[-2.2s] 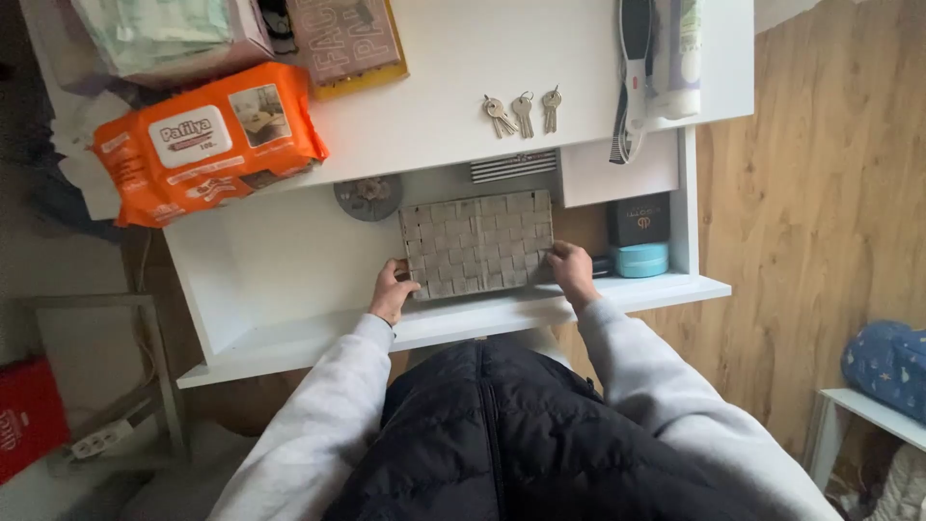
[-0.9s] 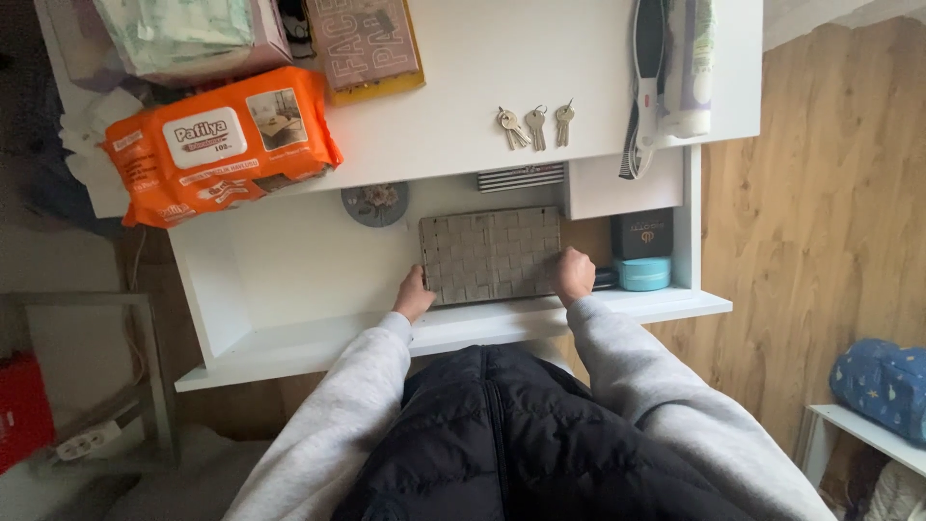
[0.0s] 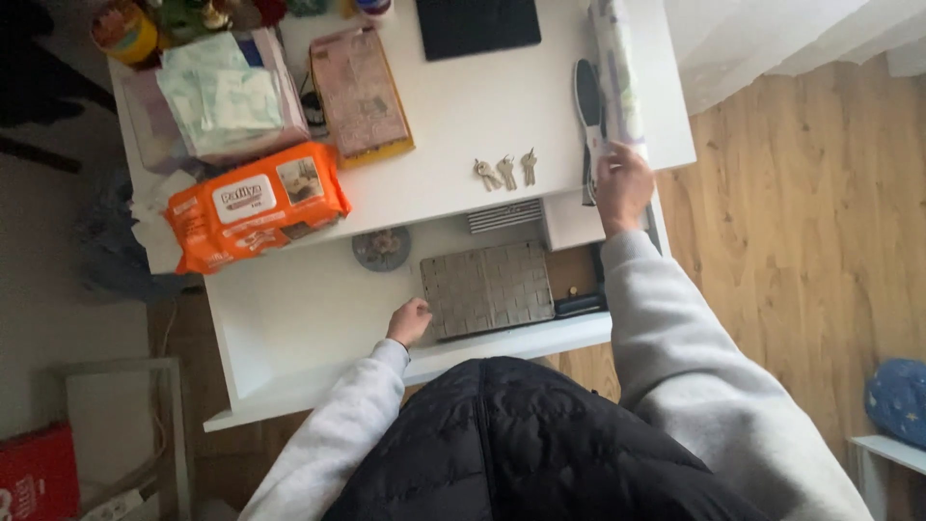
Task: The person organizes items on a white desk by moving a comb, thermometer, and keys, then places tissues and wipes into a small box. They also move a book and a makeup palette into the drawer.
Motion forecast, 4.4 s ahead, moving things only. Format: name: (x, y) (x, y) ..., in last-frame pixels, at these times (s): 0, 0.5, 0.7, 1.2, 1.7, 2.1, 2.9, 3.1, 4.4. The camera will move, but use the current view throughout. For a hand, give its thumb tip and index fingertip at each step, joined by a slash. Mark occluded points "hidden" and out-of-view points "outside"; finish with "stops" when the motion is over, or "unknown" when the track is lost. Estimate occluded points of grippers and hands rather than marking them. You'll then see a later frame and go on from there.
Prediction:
white-handled foot file: (590, 123) (589, 120) (589, 121) (595, 105) (543, 205) (494, 243) (486, 244) stops
left hand: (430, 314)/(425, 305) (423, 314)/(418, 306) (423, 311)/(419, 303) (422, 303)/(419, 293) (482, 266)/(484, 251) (439, 269)/(445, 264) (443, 247)/(444, 243) stops
right hand: (607, 155)/(611, 142) (593, 153)/(605, 147) (591, 153)/(605, 150) (578, 139)/(600, 141) (503, 227)/(504, 227) (479, 263)/(478, 259) (538, 251)/(540, 251) (543, 262)/(542, 263) (568, 253)/(560, 252)

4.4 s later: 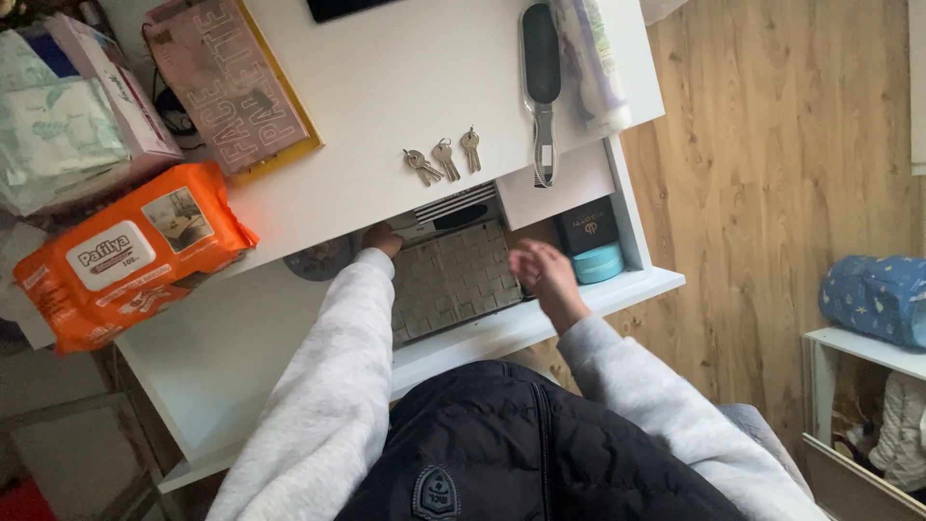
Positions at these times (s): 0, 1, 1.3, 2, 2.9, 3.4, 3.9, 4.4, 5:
clear-handled foot file: (543, 91) (546, 94) (550, 102) (508, 179) (438, 291) (441, 235) (446, 226) stops
left hand: (400, 235)/(393, 228) (384, 252)/(374, 244) (385, 282)/(377, 271) (454, 275)/(458, 251) (387, 316)/(398, 308) (397, 253)/(402, 248) (403, 237)/(409, 234) (398, 235)/(400, 233) (388, 239)/(383, 232)
right hand: (533, 246)/(523, 241) (557, 154)/(561, 158) (562, 156)/(562, 158) (478, 260)/(485, 256) (496, 272)/(494, 265) (503, 238)/(506, 234) (512, 244)/(504, 242) stops

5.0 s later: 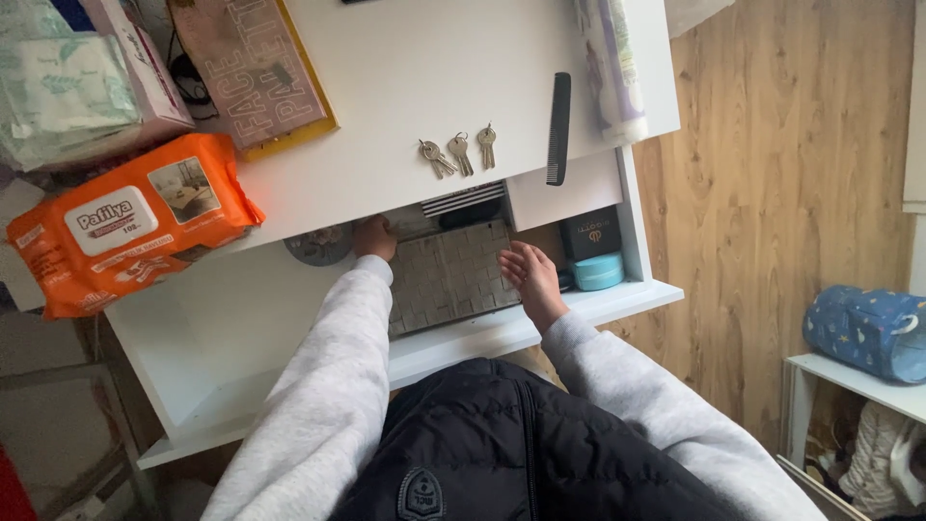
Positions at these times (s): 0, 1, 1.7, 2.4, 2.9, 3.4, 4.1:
black comb: (558, 129) (567, 135) (586, 152) (567, 152) outside outside outside
left hand: (390, 230)/(386, 222) (396, 250)/(389, 235) (443, 218)/(450, 210) (499, 183)/(502, 180) (394, 222)/(380, 203) (407, 229)/(385, 193) (409, 233)/(385, 188)
right hand: (524, 244)/(514, 242) (573, 152)/(577, 164) (548, 179)/(549, 167) (591, 121)/(603, 112) outside outside outside

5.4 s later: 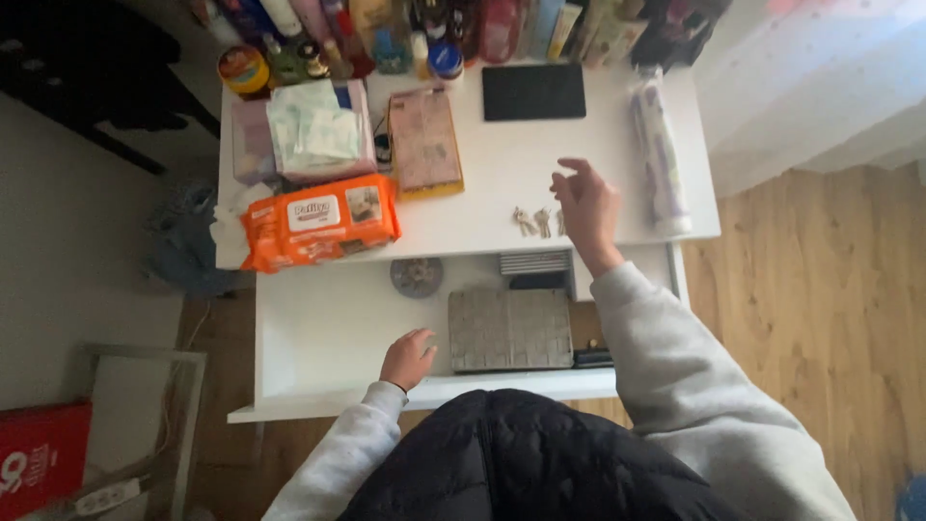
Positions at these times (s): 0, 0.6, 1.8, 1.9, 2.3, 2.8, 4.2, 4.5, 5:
stack of green-white wrapped pads: (314, 126) (314, 126) (314, 126) (314, 126) (314, 126) (314, 126) (312, 116) (298, 108) (256, 113)
left hand: (436, 347)/(435, 334) (405, 385)/(399, 383) (399, 377)/(391, 381) (399, 378)/(392, 380) (379, 383)/(379, 379) (269, 216)/(267, 217) (324, 137)/(297, 118) (300, 121)/(273, 110) (268, 123)/(254, 115)
right hand: (557, 176)/(560, 162) (512, 315)/(508, 302) (477, 312)/(473, 302) (470, 312)/(467, 302) (423, 287)/(421, 280) (360, 162)/(369, 150) (343, 170)/(326, 146) (339, 162)/(323, 138) (322, 135)/(345, 114)

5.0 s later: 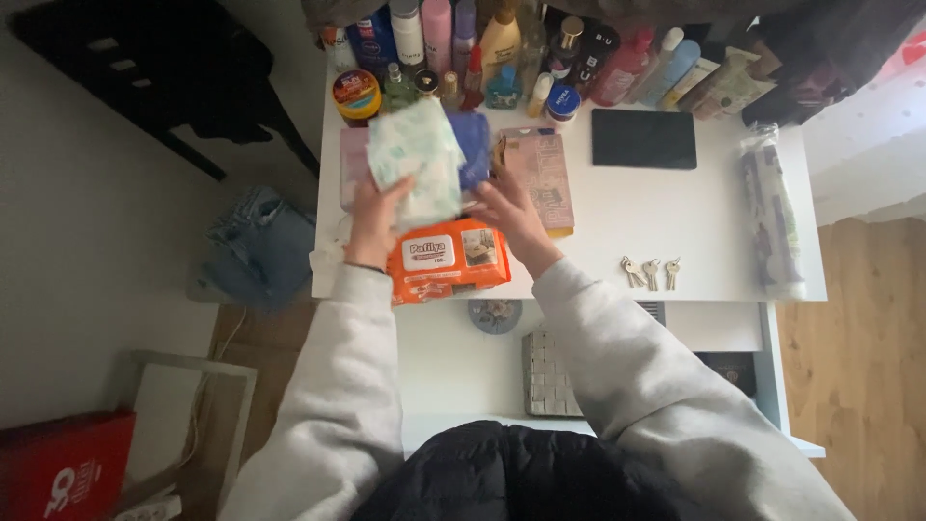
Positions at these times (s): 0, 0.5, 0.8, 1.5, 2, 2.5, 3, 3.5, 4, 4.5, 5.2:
stack of green-white wrapped pads: (417, 159) (518, 253) (574, 257) (638, 200) stops
blue wrapped pad: hidden (428, 163) (428, 163) (438, 160) (433, 169) (437, 150) (536, 264) (611, 280) (630, 288) (672, 298) (699, 247)
pink box of white liners: (463, 162) (463, 162) (463, 162) (463, 162) (463, 162) (463, 162) (463, 162) (436, 168) (433, 170) (532, 202) (566, 270)
left hand: (430, 171)/(404, 157) (515, 261)/(492, 253) (492, 240)/(490, 236) (432, 186)/(432, 140) (428, 160)/(427, 138) (426, 133)/(415, 117) (528, 247)/(514, 232) (418, 191)/(386, 182) (397, 194)/(387, 190) (483, 236)/(472, 213) (537, 287)/(518, 265)
right hand: (476, 184)/(487, 159) (506, 272)/(514, 253) (565, 258)/(571, 251) (637, 192)/(646, 195) (635, 200)/(672, 204) (648, 204)/(694, 198) (538, 253)/(543, 239) (621, 271)/(624, 266) (640, 278)/(641, 275) (682, 301)/(690, 300) (703, 258)/(730, 266)

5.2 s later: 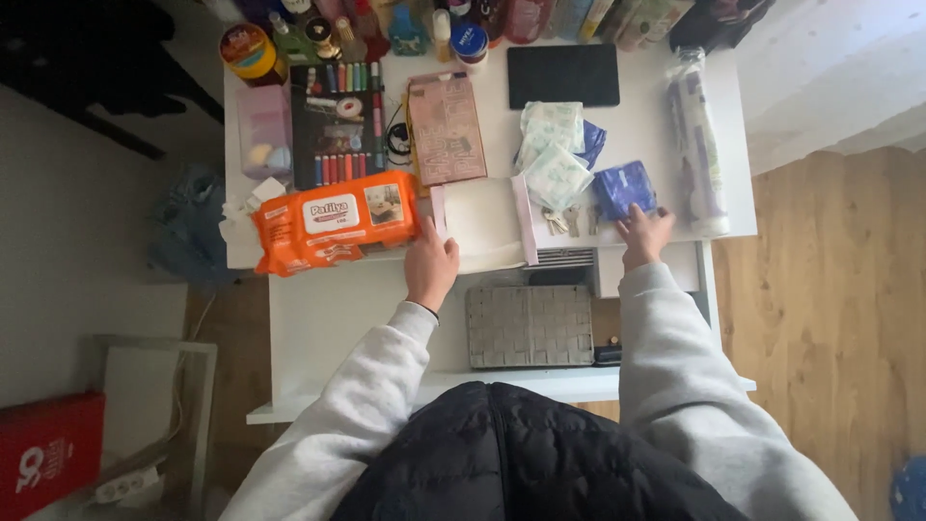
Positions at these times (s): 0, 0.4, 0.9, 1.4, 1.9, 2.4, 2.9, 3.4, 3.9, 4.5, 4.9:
single green-white wrapped pad: (557, 178) (557, 178) (557, 178) (557, 178) (557, 178) (557, 178) (557, 178) (552, 177) (548, 182) (575, 170) (580, 166)
left hand: (449, 243)/(430, 223) (494, 271)/(493, 252) (490, 270)/(494, 259) (481, 206)/(481, 185) (486, 198)/(482, 197) (520, 257)/(489, 222) (473, 261)/(488, 216) stops
right hand: (631, 203)/(662, 209) (595, 245)/(600, 242) (512, 250)/(504, 254) (518, 252)/(515, 260) (517, 248)/(518, 260) (520, 238)/(513, 252) (523, 241)/(518, 253) (548, 191)/(572, 152) (550, 197)/(550, 161) (583, 175)/(588, 139) (582, 160)/(601, 139)

